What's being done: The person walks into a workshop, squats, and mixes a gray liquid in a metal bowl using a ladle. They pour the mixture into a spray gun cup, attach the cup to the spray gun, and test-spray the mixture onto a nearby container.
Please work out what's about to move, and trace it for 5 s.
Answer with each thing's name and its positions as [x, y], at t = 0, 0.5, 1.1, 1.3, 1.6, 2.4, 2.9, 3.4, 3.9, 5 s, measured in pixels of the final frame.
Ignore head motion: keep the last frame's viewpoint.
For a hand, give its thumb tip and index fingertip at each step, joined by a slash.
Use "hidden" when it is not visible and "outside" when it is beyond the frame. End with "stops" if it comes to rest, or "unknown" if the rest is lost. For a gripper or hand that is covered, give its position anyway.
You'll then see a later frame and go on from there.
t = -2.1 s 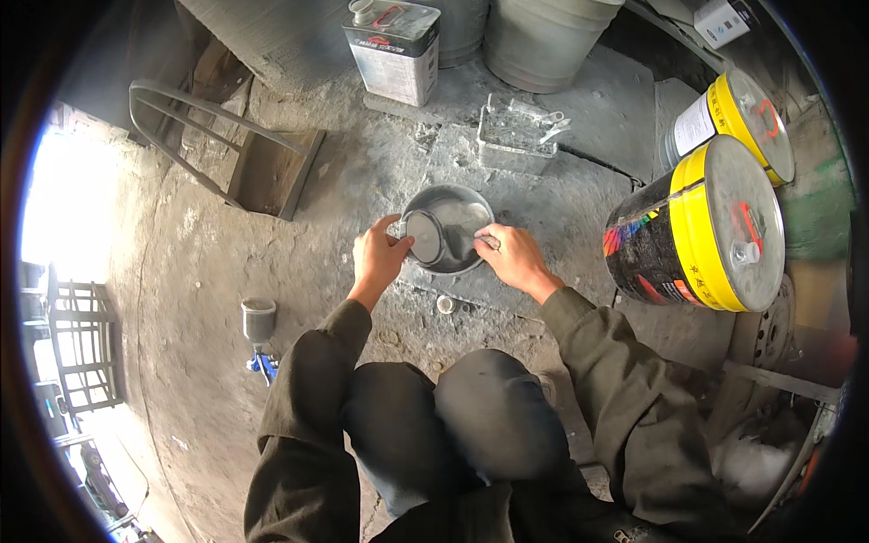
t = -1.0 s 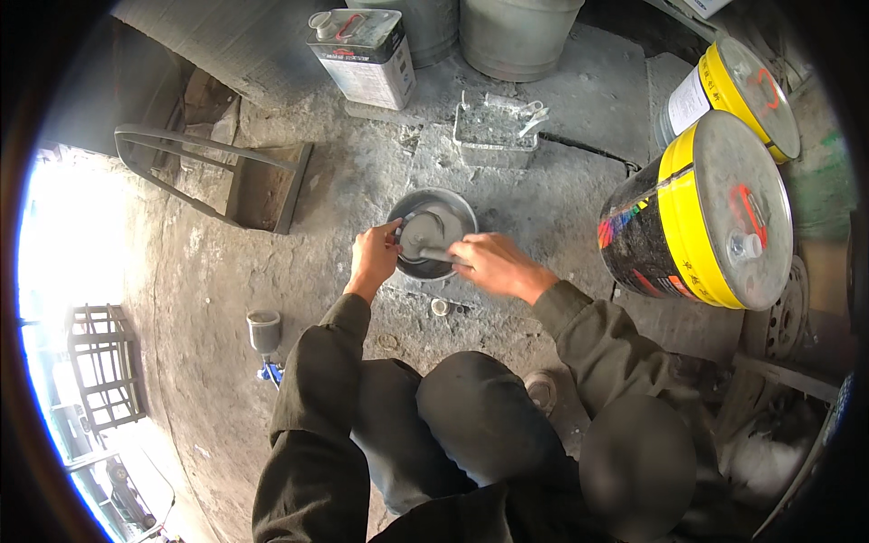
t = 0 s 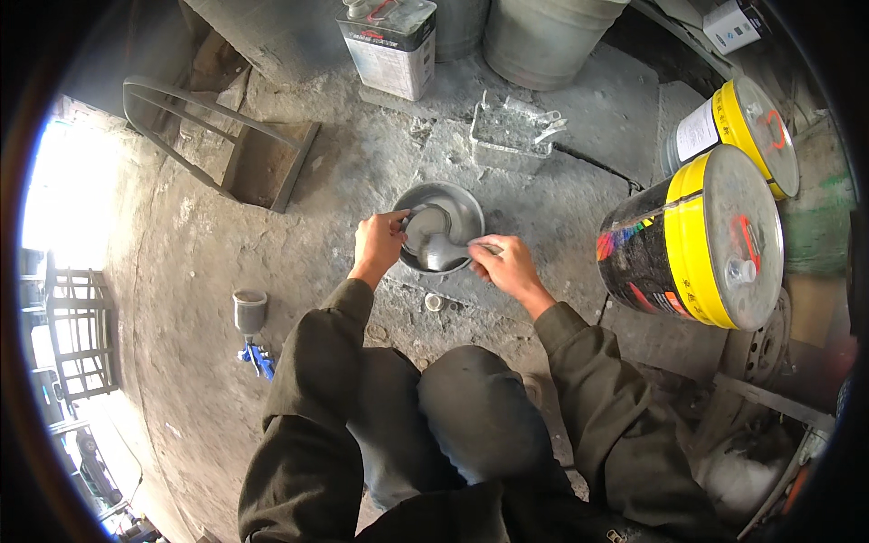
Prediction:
gray paint brush: [449, 251] [456, 237] [466, 229] [467, 234] [462, 238] [451, 248] [460, 240] [455, 237] stops
left hand: [402, 238]/[405, 211] [404, 241]/[405, 214] [414, 239]/[418, 212] [416, 242]/[419, 213] [412, 243]/[415, 212] [415, 233]/[421, 206] [429, 237]/[420, 204] [409, 241]/[417, 210] [407, 239]/[423, 208] [414, 239]/[422, 209]
right hand: [471, 246]/[470, 245] [488, 237]/[483, 247] [487, 237]/[497, 239] [487, 243]/[490, 237] [478, 253]/[481, 244] [477, 249]/[474, 242] [476, 247]/[477, 239] [473, 250]/[470, 238] [490, 243]/[475, 236] [475, 238]/[474, 232]

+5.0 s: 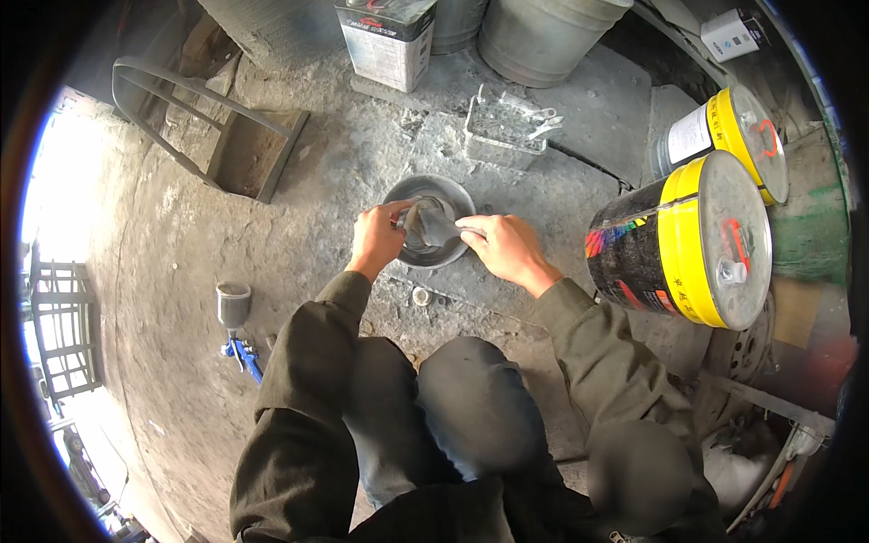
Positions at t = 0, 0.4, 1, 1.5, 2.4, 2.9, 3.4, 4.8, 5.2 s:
round gray cup lid: [422, 224] [422, 215] [422, 220] [424, 225] [423, 217] [420, 217] [422, 217] [273, 281] [273, 281]
left hand: [403, 231]/[412, 200] [402, 227]/[414, 198] [407, 221]/[407, 186] [403, 228]/[406, 195] [401, 227]/[403, 194] [395, 228]/[400, 199] [398, 230]/[402, 200] [276, 299]/[271, 289] [290, 326]/[282, 312]

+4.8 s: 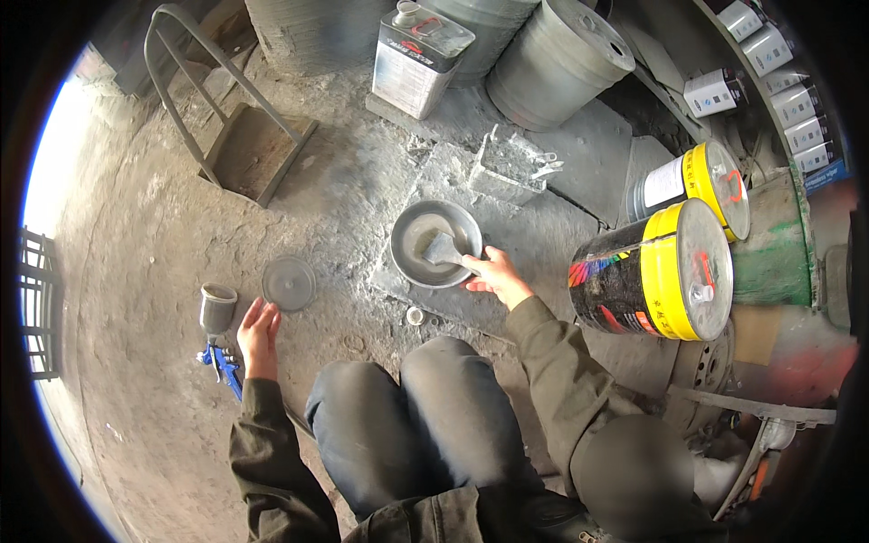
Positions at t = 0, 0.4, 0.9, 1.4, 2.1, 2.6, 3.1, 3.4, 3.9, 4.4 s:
gray paint brush: [447, 251] [441, 250] [542, 164] [554, 133] [497, 225] [447, 250] [455, 256] stops
round metal bowl: [436, 244] [433, 240] [530, 155] [546, 118] [494, 211] [443, 237] stops
blue spray gun with metal cup: [213, 342] [213, 342] [213, 342] [213, 342] [213, 342] [217, 342] [215, 341] [197, 338] [297, 345] [389, 378]
large black and yellow drum: [652, 273] [652, 273] [652, 273] [652, 273] [652, 273] [652, 273] [652, 273] [652, 273] [661, 283] [583, 366]
left hand: [268, 308]/[261, 297] [282, 337]/[273, 322] [281, 340]/[273, 329] [282, 349]/[275, 340] [277, 303]/[271, 303] [249, 388]/[231, 382] [236, 376]/[224, 369] [217, 379]/[211, 374] [291, 370]/[289, 363] [358, 394]/[351, 384]
right hand: [461, 257]/[470, 254] [461, 251]/[465, 250] [564, 167]/[574, 161] [582, 134]/[590, 98] [527, 228]/[530, 229] [481, 253]/[481, 258] [511, 282]/[520, 264] [690, 282]/[687, 274] [700, 270]/[688, 279] [578, 369]/[569, 396]

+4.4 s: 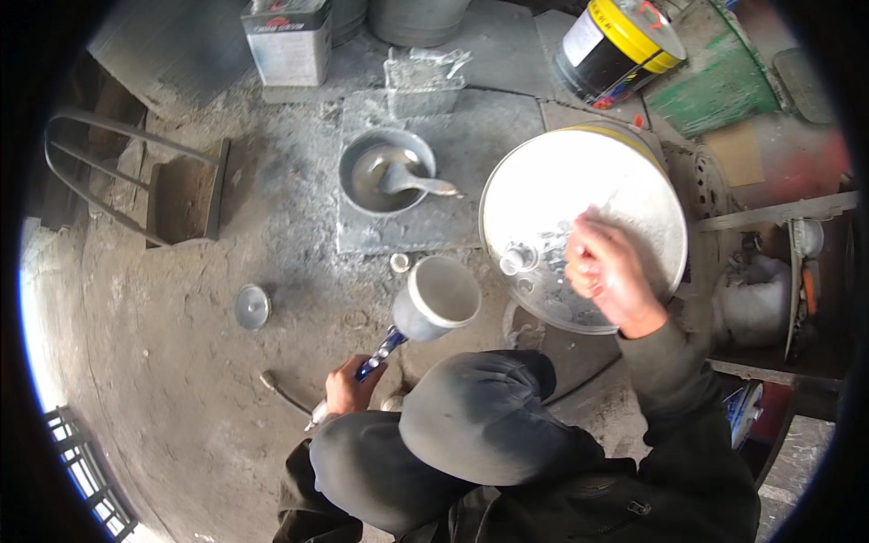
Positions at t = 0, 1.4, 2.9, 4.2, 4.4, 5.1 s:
blue spray gun with metal cup: [399, 334] [386, 350] [354, 366] [336, 497] [338, 496] [335, 474]
large black and yellow drum: [584, 224] [522, 237] [619, 129] [374, 439] stops
left hand: [381, 367]/[369, 361] [376, 393]/[363, 383] [358, 373]/[347, 369] [371, 494]/[370, 494] [367, 490]/[369, 491] [367, 471]/[361, 469]
right hand: [578, 219]/[584, 252] [438, 300]/[439, 310] [669, 86]/[663, 94] [281, 319]/[240, 282] [285, 324]/[240, 293] [278, 317]/[233, 298]

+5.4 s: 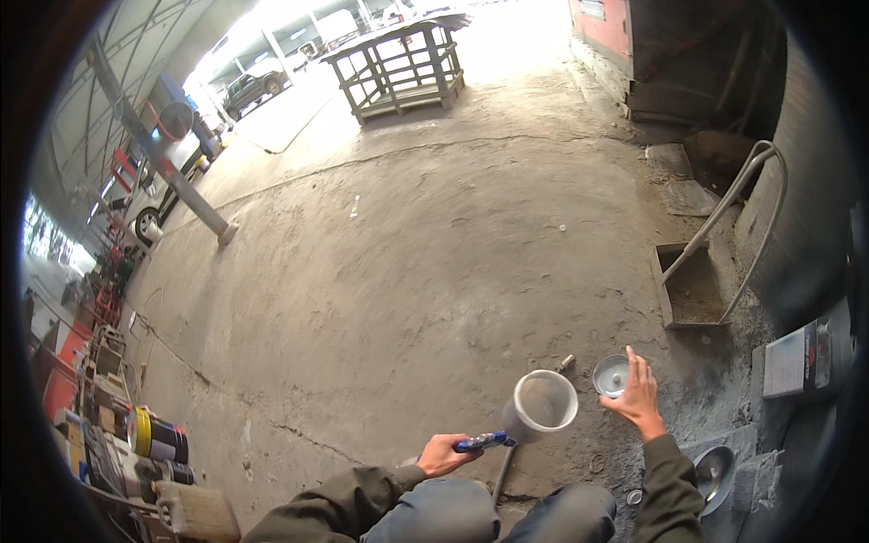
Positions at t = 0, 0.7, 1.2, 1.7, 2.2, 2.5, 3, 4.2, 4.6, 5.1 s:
round gray cup lid: [614, 376] [664, 465] [660, 504] [679, 477] [707, 445] [798, 392] hidden hidden hidden hidden
blue spray gun with metal cup: [508, 437] [594, 458] [605, 480] [616, 461] [639, 432] [725, 406] hidden hidden hidden hidden
air hose with metal coupler: [563, 365] [563, 365] [563, 365] [563, 365] [563, 365] [563, 365] [563, 365] [703, 506] [714, 531] [713, 537]
left hand: [480, 452]/[473, 448] [558, 465]/[554, 457] [567, 475]/[569, 465] [572, 469]/[574, 459] [593, 457]/[597, 443] [668, 462]/[684, 431] [560, 402]/[565, 385] [698, 520]/[703, 503] outside/[714, 529] outside/[705, 542]
right hand: [607, 399]/[632, 347] [643, 499]/[676, 427] [656, 518]/[645, 497] [650, 503]/[694, 446] [685, 481]/[733, 438] [689, 453]/[687, 437] unknown

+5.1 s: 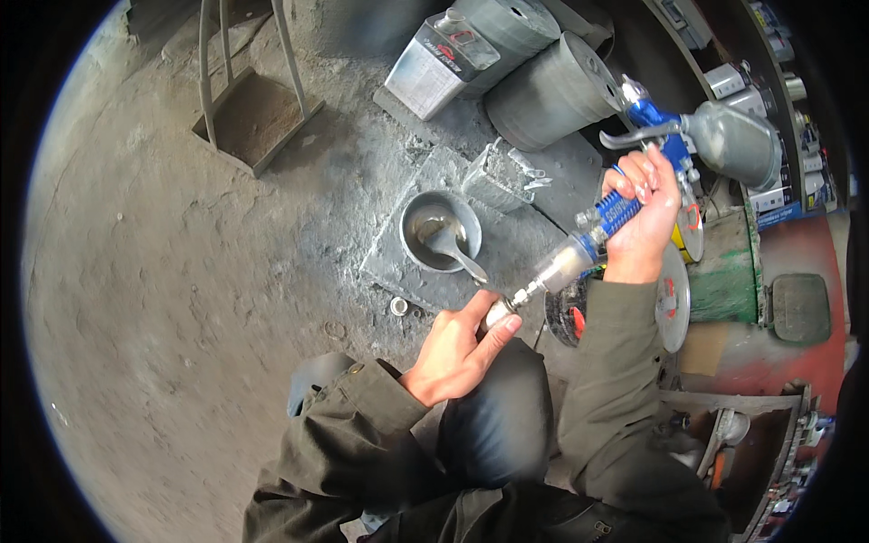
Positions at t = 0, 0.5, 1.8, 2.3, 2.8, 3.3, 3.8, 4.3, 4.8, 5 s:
round gray cup lid: [769, 155] [749, 180] [738, 221] [741, 235] [737, 223] [736, 207] [732, 197] [728, 192] [731, 188] [734, 199]
blue spray gun with metal cup: [678, 129] [668, 175] [662, 222] [667, 220] [659, 215] [671, 226] [663, 220] [659, 218] [663, 215] [659, 221]
air hose with metal coupler: [498, 315] [532, 355] hidden [546, 339] [536, 346] hidden hidden hidden hidden hidden
left hand: [516, 323]/[500, 310] [545, 357]/[530, 352] [673, 274]/[680, 257] [681, 271]/[677, 261] [676, 268]/[676, 256] [656, 268]/[656, 257] [644, 259]/[642, 252] [645, 263]/[640, 254] [654, 261]/[638, 255] [598, 288]/[580, 285]
right hand: [654, 149]/[656, 172] [650, 203]/[650, 205] [637, 236]/[637, 232] [635, 245]/[633, 234] [638, 246]/[629, 236] [632, 240]/[635, 234] [627, 234]/[633, 229] [622, 236]/[631, 231] [636, 246]/[628, 241] [627, 236]/[628, 237]

